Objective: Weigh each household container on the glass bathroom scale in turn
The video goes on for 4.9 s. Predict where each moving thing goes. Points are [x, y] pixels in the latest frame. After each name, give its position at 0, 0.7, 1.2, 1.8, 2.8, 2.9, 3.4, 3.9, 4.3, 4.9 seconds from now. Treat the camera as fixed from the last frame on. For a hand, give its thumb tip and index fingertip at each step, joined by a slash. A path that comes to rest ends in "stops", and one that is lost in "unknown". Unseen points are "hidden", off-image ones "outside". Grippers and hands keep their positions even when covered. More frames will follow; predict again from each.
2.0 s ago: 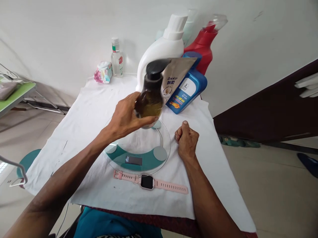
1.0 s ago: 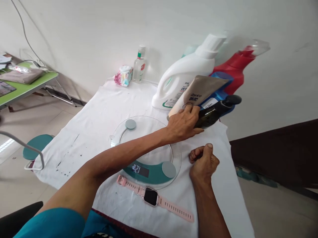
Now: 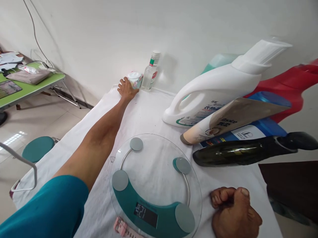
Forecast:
colorful wet wipes pack: [133, 80] [126, 97] [134, 122] [152, 179] [149, 177] [149, 177] [149, 177] [154, 178] [152, 174] outside
left hand: [137, 92]/[130, 81] [123, 109]/[117, 95] unknown
right hand: [239, 185]/[224, 200] [238, 185]/[220, 201] [240, 187]/[220, 201] [238, 186]/[220, 200] [232, 184]/[220, 201] [233, 184]/[220, 201] [234, 183]/[220, 201] [238, 185]/[221, 201] [242, 186]/[221, 200] unknown

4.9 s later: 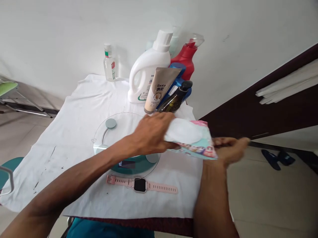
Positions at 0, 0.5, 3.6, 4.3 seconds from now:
colorful wet wipes pack: [190, 138] [187, 121] [183, 126] [183, 126]
left hand: [179, 147]/[174, 126] [190, 133]/[184, 120] [88, 105]/[96, 119] [97, 107]/[99, 120]

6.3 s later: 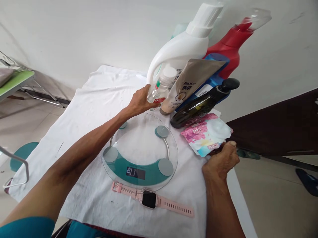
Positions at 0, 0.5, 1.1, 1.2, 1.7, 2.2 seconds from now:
left hand: [158, 104]/[152, 94] [162, 106]/[155, 91] [104, 112]/[103, 122] [105, 113]/[104, 122] [108, 114]/[105, 123] [108, 114]/[106, 123]

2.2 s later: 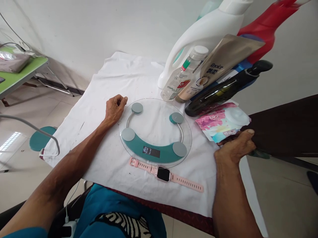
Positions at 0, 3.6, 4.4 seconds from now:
left hand: [126, 98]/[124, 106] [113, 82]/[121, 97] [120, 90]/[121, 102]

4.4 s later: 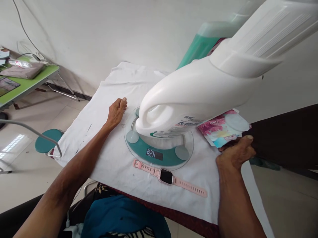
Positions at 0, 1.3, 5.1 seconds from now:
left hand: [126, 95]/[126, 106] [130, 102]/[127, 109] [184, 94]/[179, 83]

